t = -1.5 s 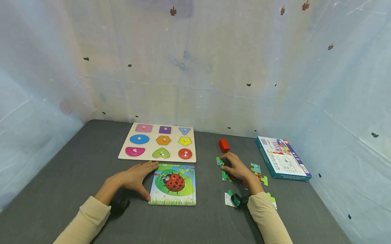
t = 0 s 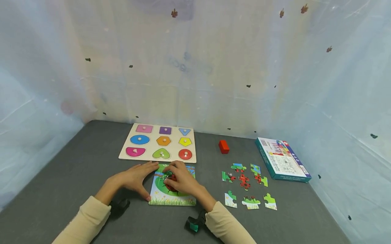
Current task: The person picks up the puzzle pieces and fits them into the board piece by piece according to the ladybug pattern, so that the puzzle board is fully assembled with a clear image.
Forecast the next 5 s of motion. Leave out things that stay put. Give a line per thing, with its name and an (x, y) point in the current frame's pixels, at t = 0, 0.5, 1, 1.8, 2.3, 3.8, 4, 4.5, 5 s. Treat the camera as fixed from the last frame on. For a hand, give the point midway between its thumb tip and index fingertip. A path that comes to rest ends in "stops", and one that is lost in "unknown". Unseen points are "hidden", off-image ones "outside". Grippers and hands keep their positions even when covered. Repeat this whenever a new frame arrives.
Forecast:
left hand: (153, 182) (153, 182) (155, 182) (156, 181) (160, 184) (157, 176) (156, 175) (157, 171) (157, 171)
right hand: (160, 178) (159, 178) (159, 177) (164, 176) (164, 175) (205, 160) (218, 155) (233, 156) (235, 164)

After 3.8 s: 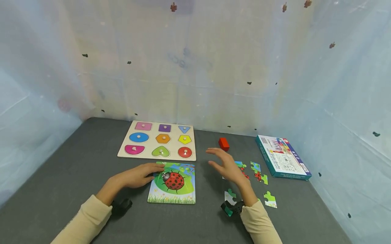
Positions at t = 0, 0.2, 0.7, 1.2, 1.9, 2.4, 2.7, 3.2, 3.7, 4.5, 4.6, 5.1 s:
blue and green edge puzzle piece: (240, 165) (240, 165) (240, 165) (238, 164) (238, 164) (238, 165) (237, 164) (236, 163) (206, 161) (175, 168) stops
right hand: (204, 158) (218, 153) (233, 154) (235, 162) (236, 165) (235, 165) (234, 166) (231, 165) (201, 163) (169, 171) stops

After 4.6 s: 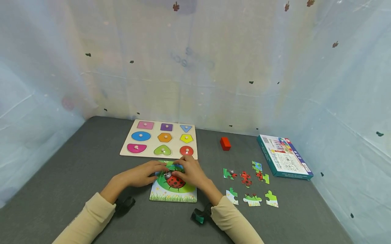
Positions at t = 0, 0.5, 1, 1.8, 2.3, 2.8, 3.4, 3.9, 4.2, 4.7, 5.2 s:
left hand: (160, 174) (160, 173) (161, 174) (164, 174) (167, 174) (170, 177) (169, 178) (169, 178) stops
right hand: (170, 170) (168, 170) (168, 169) (175, 172) (175, 172) (176, 172) (214, 159) (243, 157) (249, 160) (255, 165) (253, 166)

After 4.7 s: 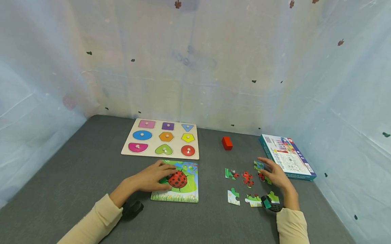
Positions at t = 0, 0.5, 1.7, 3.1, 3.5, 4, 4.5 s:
blue sky corner puzzle piece: (259, 165) (259, 166) (248, 158) (190, 167) stops
right hand: (257, 165) (255, 166) (244, 157) (185, 169) (184, 171) stops

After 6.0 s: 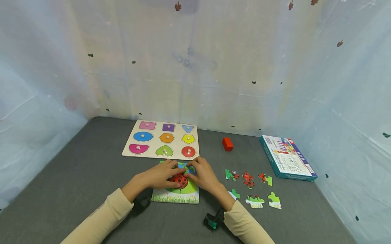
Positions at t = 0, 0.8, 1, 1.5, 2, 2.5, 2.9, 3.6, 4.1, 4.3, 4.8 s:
ladybug head puzzle piece: (232, 175) (232, 175) (232, 175) (232, 175) (232, 175) (232, 175) (232, 175) (232, 175) (231, 175) (232, 176) (222, 172)
left hand: (180, 179) (182, 178) (182, 178) (173, 183) (161, 184) unknown
right hand: (183, 172) (186, 174) (187, 174) (186, 174) (187, 174) (187, 174) (201, 171) (225, 176) (229, 178) (230, 177) (221, 174)

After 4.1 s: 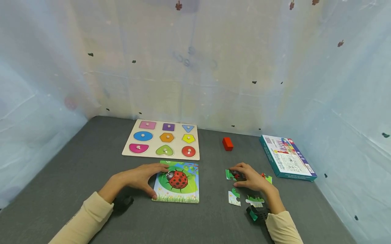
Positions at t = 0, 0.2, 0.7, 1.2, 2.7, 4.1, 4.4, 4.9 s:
ladybug head puzzle piece: (232, 175) (232, 175) (223, 172) (190, 173) (167, 178) stops
right hand: (229, 178) (230, 177) (221, 174) (190, 175) (168, 181) (166, 183) stops

